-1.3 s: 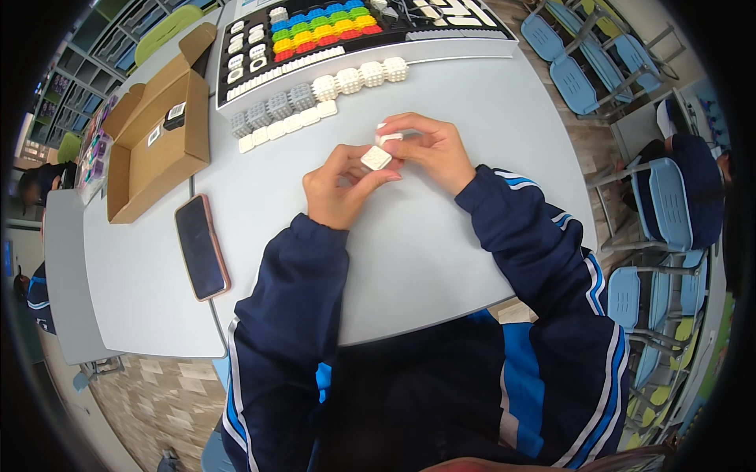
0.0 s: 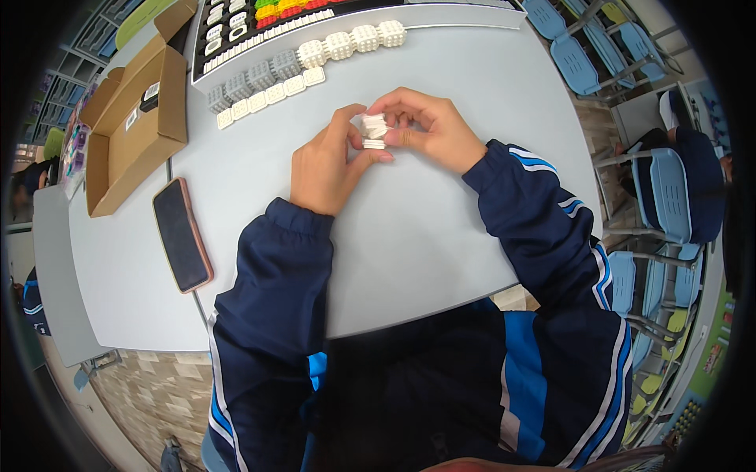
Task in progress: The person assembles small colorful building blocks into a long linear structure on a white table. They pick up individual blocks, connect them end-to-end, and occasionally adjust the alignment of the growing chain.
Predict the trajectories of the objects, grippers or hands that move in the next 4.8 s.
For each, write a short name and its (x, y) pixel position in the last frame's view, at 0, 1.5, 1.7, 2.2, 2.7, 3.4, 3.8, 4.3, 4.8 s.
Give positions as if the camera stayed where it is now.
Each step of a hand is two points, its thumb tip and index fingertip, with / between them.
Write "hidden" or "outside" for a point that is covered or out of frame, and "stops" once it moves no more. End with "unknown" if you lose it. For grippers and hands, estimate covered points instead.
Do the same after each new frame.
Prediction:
white square tile: (373, 142) (365, 132) (367, 130) (368, 125) (377, 116) (380, 82) (379, 82) (368, 72) (355, 61)
white square tile: (373, 147) hidden hidden hidden hidden (364, 92) (360, 88) (347, 75) (335, 65)
white square tile: (376, 129) (391, 106) (387, 107) (382, 111) (384, 103) (396, 74) (395, 75) (387, 67) (375, 56)
white square tile: (373, 120) (393, 85) (392, 88) (390, 92) (398, 82) (409, 69) (413, 68) (406, 61) (392, 52)
left hand: (386, 155)/(360, 113) (337, 167)/(356, 142) (345, 167)/(360, 139) (350, 167)/(364, 132) (356, 160)/(371, 125) (362, 115)/(364, 79) (377, 140)/(366, 96) (376, 120)/(358, 80) (367, 106)/(340, 72)
right hand: (388, 138)/(373, 115) (400, 105)/(393, 94) (397, 108)/(397, 98) (388, 113)/(391, 100) (392, 104)/(394, 93) (402, 87)/(404, 66) (422, 84)/(421, 67) (411, 80)/(412, 66) (391, 76)/(396, 57)

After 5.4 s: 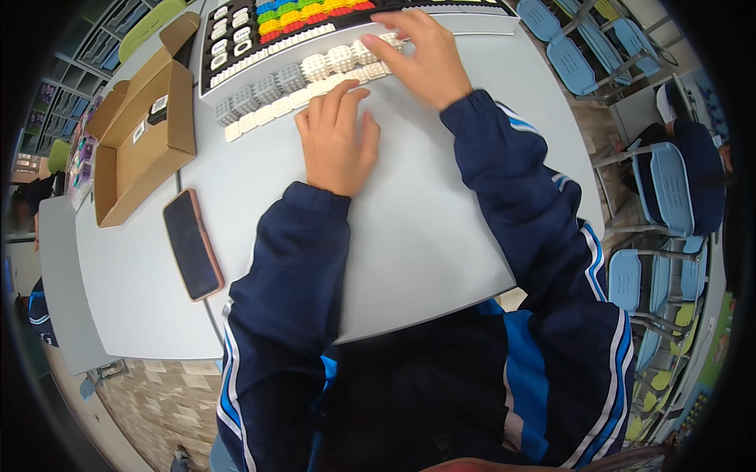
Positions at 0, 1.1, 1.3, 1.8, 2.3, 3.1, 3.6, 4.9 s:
stack of white square tiles: (301, 37) (293, 40) (287, 43) hidden hidden hidden (275, 48) (300, 37)
left hand: (363, 119)/(361, 93) (376, 130)/(368, 104) (382, 124)/(375, 100) (387, 116)/(380, 94) (382, 113)/(376, 94) (390, 123)/(382, 101) (259, 74)/(241, 60) (377, 133)/(377, 123)
right hand: (362, 50)/(371, 22) (277, 49)/(304, 18) (271, 51)/(292, 24) (257, 55)/(269, 27) (255, 53)/(258, 27) (278, 38)/(274, 31) (276, 32)/outside (288, 46)/outside

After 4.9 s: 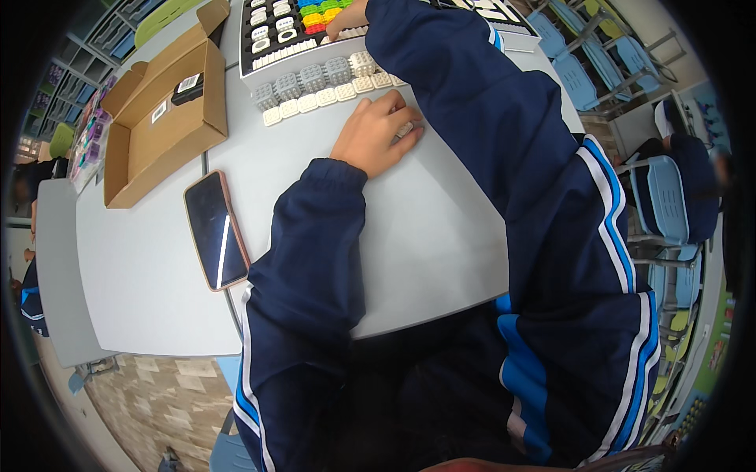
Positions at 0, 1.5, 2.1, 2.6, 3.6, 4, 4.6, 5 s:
stack of white square tiles: (347, 34) hidden (361, 12) (428, 39) (423, 101) (423, 97) (417, 99) (403, 95)
white square tile: (405, 129) hidden (405, 126) (401, 127) (396, 111) (399, 123) stops
left hand: (414, 133)/(414, 124) (406, 136)/(410, 126) (414, 133)/(415, 122) (406, 132)/(407, 123) (387, 105)/(378, 102) (382, 103)/(373, 105) (384, 124)/(376, 105) (373, 110)/(364, 95)
right hand: (327, 43)/outside (304, 48)/outside (325, 7)/outside (392, 35)/outside (385, 99)/(418, 36) (415, 79)/(430, 50) (437, 95)/(424, 68) (432, 94)/(425, 71)

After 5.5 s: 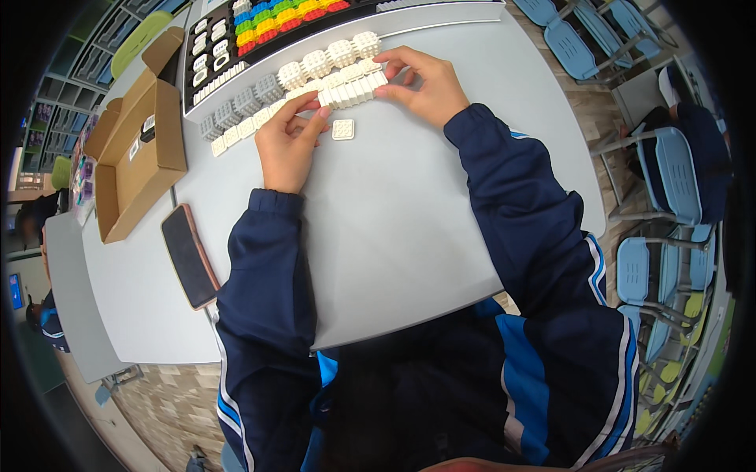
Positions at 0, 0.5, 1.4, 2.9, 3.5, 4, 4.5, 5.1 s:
stack of white square tiles: (353, 91) (355, 85) (356, 86) (358, 91) (377, 80) (359, 97) (357, 95) (348, 103)
left hand: (324, 112)/(316, 96) (332, 107)/(320, 92) (319, 114)/(319, 97) (329, 114)/(333, 93) (369, 133)/(372, 88) (355, 145)/(351, 97) (349, 143)/(349, 100) (338, 148)/(337, 107)
right hand: (380, 92)/(375, 63) (383, 86)/(384, 64) (396, 64)/(383, 56) (387, 74)/(377, 62) (384, 85)/(377, 64) (374, 127)/(360, 84) (374, 119)/(359, 76) (374, 123)/(360, 99)

